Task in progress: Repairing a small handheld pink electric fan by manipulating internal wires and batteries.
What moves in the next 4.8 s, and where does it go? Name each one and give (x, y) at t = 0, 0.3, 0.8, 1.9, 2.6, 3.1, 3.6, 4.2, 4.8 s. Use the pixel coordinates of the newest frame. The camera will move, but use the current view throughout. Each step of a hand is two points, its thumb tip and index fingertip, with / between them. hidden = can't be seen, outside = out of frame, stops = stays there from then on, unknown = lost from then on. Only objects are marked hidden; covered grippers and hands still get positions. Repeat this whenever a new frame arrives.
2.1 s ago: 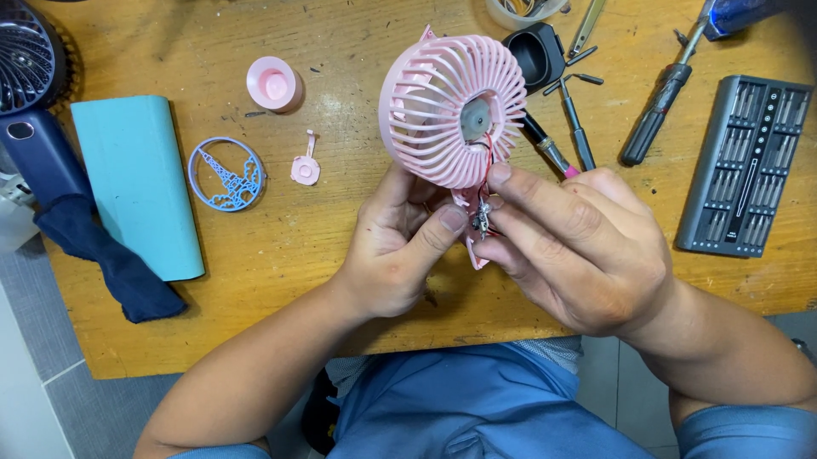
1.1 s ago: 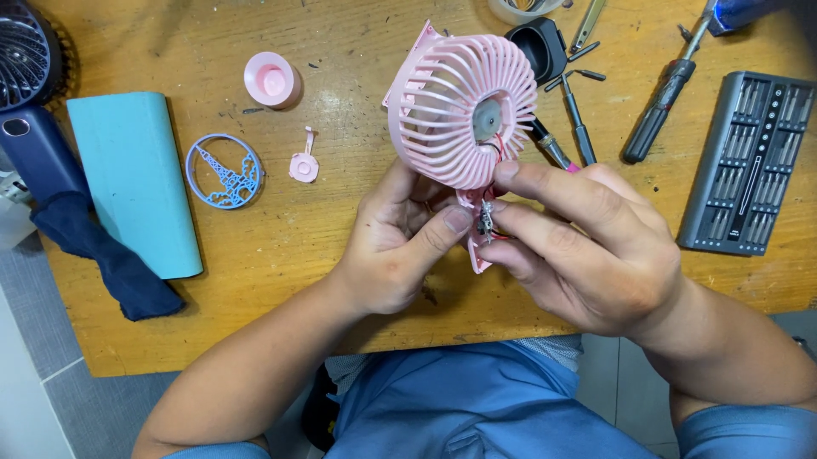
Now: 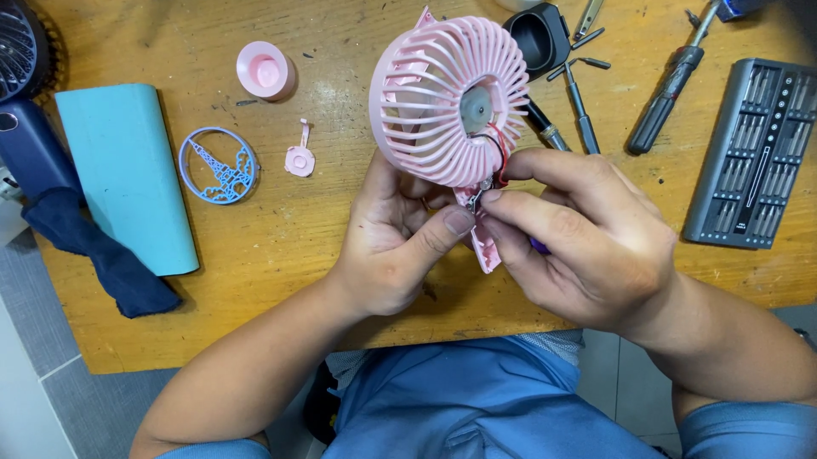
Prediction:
pink handheld fan: (456, 125) (455, 126) (456, 127) (461, 132) (465, 133) (457, 134) (460, 139) (461, 147) (470, 144)
purple cylindrical battery: (539, 245) (542, 241) hidden hidden hidden (556, 227) (546, 231) (544, 235) (554, 234)
small purple circuit board: (479, 199) (483, 198) (482, 199) (478, 205) (486, 200) (500, 201) (491, 204) (489, 211) (494, 212)
left hand: (462, 225)/(438, 137) (463, 224)/(441, 137) (463, 226)/(442, 140) (469, 244)/(438, 138) (468, 245)/(442, 135) (465, 246)/(433, 139) (465, 247)/(435, 143) (466, 254)/(430, 141) (465, 258)/(444, 148)
right hand: (483, 218)/(490, 195) (483, 218)/(494, 193) (488, 215)/(491, 199) (485, 221)/(491, 196) (489, 225)/(500, 205) (512, 229)/(507, 216) (493, 230)/(493, 210) (492, 240)/(488, 219) (495, 240)/(494, 219)

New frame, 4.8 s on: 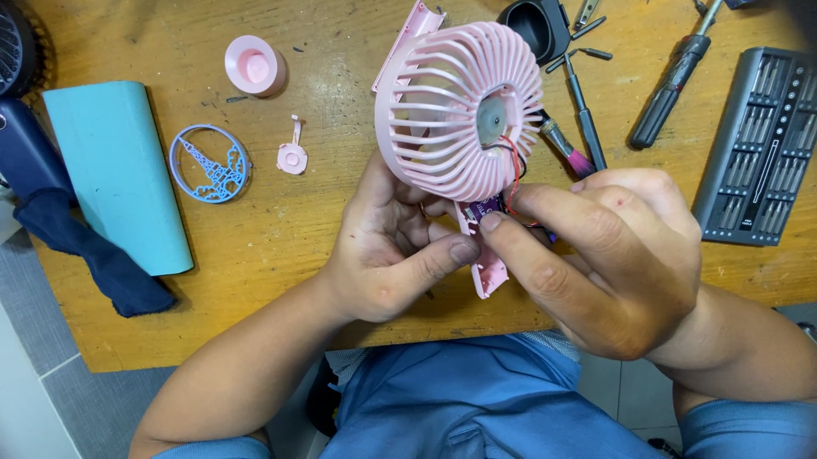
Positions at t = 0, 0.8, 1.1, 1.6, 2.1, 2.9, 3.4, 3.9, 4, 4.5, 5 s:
pink handheld fan: (463, 138) (467, 142) (470, 145) (473, 155) (473, 155) (463, 138) (439, 128) (433, 139) (433, 135) (430, 141) (421, 126)
purple cylindrical battery: (549, 235) (549, 237) (549, 238) hidden hidden hidden (484, 213) (495, 216) stops
small purple circuit board: (486, 210) (487, 215) (487, 219) (486, 233) (485, 229) (476, 210) (448, 195) (447, 194) (447, 191) (441, 196) (438, 185)
left hand: (460, 255)/(437, 142) (459, 257)/(440, 145) (461, 259)/(444, 149) (467, 267)/(450, 155) (464, 264)/(447, 157) (459, 251)/(426, 126) (437, 232)/(412, 116) (432, 217)/(418, 119) (431, 213)/(421, 119) (425, 214)/(418, 122) (427, 202)/(395, 101)
right hand: (488, 240)/(486, 219) (488, 246)/(488, 226) (497, 252)/(489, 229) (492, 251)/(484, 240) (504, 252)/(491, 231) (482, 235)/(477, 216) (502, 258)/(502, 167) (485, 233)/(465, 189) (482, 234)/(465, 190) (482, 241)/(476, 184) (500, 232)/(489, 176)

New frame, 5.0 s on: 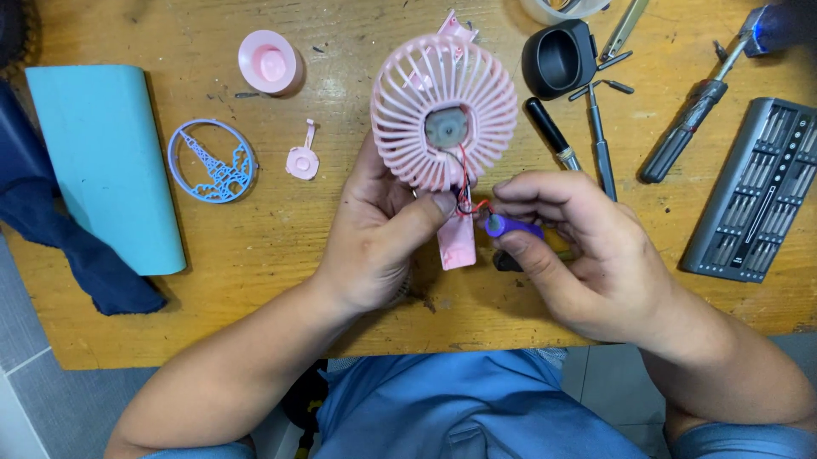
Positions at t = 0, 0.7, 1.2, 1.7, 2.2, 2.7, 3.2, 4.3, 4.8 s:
pink handheld fan: (447, 138) (432, 124) (450, 132) (460, 137) (449, 130) (444, 129) (433, 125) (439, 127) (438, 131)
purple cylindrical battery: (513, 229) (505, 232) (514, 250) (514, 254) (513, 246) (507, 239) (487, 229) (484, 224) (479, 227)
small purple circuit board: (458, 198) (456, 170) (469, 183) (468, 183) (467, 183) (465, 180) (456, 167) (457, 175) (458, 176)
left hand: (446, 213)/(423, 110) (444, 191)/(409, 103) (458, 203)/(432, 114) (462, 208)/(442, 122) (453, 201)/(427, 111) (449, 198)/(422, 112) (443, 189)/(405, 101) (456, 217)/(408, 104) (452, 200)/(412, 103)
right hand: (515, 248)/(510, 192) (504, 255)/(514, 211) (506, 259)/(517, 169) (504, 261)/(492, 185) (502, 256)/(535, 196) (497, 255)/(517, 215) (478, 277)/(491, 223) (484, 263)/(487, 231) (482, 261)/(480, 233)

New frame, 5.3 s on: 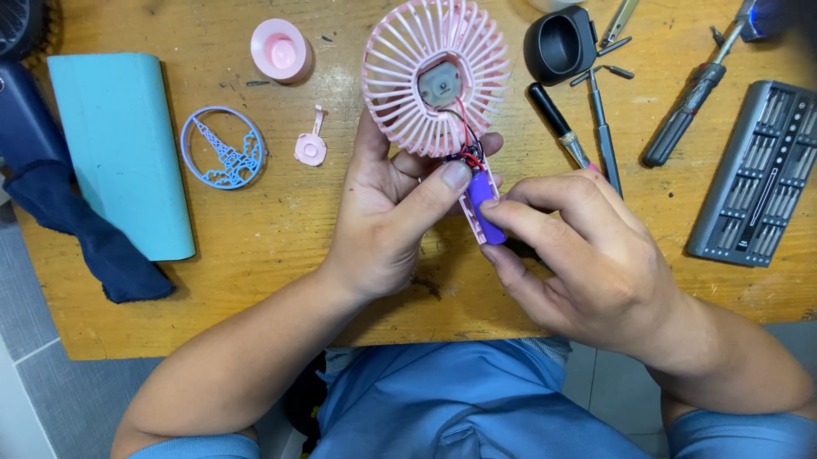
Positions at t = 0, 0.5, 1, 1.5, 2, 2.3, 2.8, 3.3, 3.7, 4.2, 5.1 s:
pink handheld fan: (446, 110) (460, 118) (465, 120) (466, 123) (473, 127) (464, 120) (462, 120) (463, 119) (461, 118) (455, 116) (450, 116)
purple cylindrical battery: (486, 207) (492, 219) (490, 217) (490, 226) (498, 232) (502, 218) (554, 232) (546, 224) (565, 216) (558, 223) (567, 216)
small purple circuit board: (467, 157) (472, 167) (476, 178) (482, 178) (482, 186) (486, 172) (478, 168) stops
left hand: (457, 183)/(419, 85) (466, 192)/(435, 94) (455, 197)/(440, 95) (466, 193)/(444, 98) (451, 191)/(441, 102) (461, 189)/(427, 84) (456, 179)/(434, 97) (456, 179)/(435, 94) (453, 177)/(433, 93) (457, 179)/(427, 92) (457, 183)/(426, 102)
right hand: (490, 243)/(489, 206) (485, 240)/(488, 181) (492, 245)/(495, 174) (516, 222)/(541, 151) (498, 233)/(534, 155) (489, 245)/(521, 175) (538, 241)/(520, 168) (539, 227)/(517, 190) (543, 236)/(498, 211) (528, 236)/(485, 211) (524, 227)/(507, 205)

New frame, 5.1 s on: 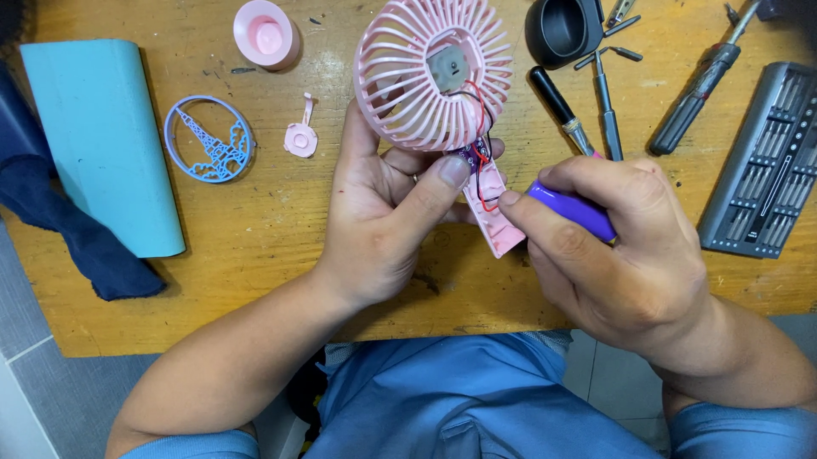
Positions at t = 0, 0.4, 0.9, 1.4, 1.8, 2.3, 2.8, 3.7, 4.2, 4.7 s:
pink handheld fan: (447, 105) (446, 104) (440, 102) (433, 108) (420, 102) (414, 96) (412, 90) (416, 87) (403, 93) (402, 89)
purple cylindrical battery: (571, 210) (554, 218) (523, 186) (520, 188) (501, 187) (502, 196) (495, 193) (491, 189) (483, 182) (493, 178)
small purple circuit board: (475, 154) (475, 156) (472, 152) (470, 158) (459, 146) (455, 142) (447, 136) (450, 131) (442, 138) (442, 134)
left hand: (455, 176)/(421, 90) (456, 176)/(419, 88) (456, 176)/(406, 79) (454, 184)/(390, 83) (446, 175)/(377, 77) (437, 166)/(375, 73) (428, 158)/(384, 78) (449, 184)/(391, 73) (452, 187)/(378, 78) (453, 180)/(369, 71)
right hand: (525, 221)/(507, 199) (518, 232)/(492, 193) (523, 225)/(527, 199) (521, 221)/(547, 206) (511, 236)/(527, 212) (508, 255)/(520, 201) (518, 247)/(529, 211) (502, 239)/(516, 207) (493, 237)/(498, 212) (502, 217)/(518, 204)

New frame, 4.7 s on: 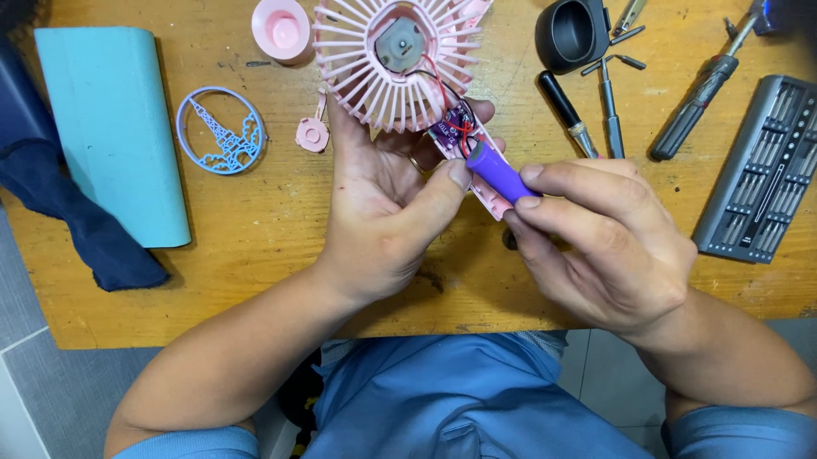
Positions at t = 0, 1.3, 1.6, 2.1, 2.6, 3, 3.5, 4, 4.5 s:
pink handheld fan: (417, 84) (435, 98) (436, 98) (431, 93) (435, 86) stops
small purple circuit board: (454, 130) (471, 146) (469, 145) (464, 140) (461, 129) (467, 136) (465, 133) stops
left hand: (462, 176)/(386, 65) (474, 191)/(380, 75) (474, 190)/(390, 76) (471, 187)/(390, 71) (465, 181)/(407, 71) (469, 186)/(408, 69) (465, 184)/(407, 69) (466, 180)/(409, 62) (463, 183)/(414, 65)
right hand: (509, 214)/(526, 202) (516, 207)/(534, 166) (511, 208)/(525, 166) (489, 224)/(517, 177) (505, 228)/(515, 175) (502, 229)/(515, 176) (520, 216)/(512, 176) (519, 223)/(516, 174) (544, 224)/(516, 180)

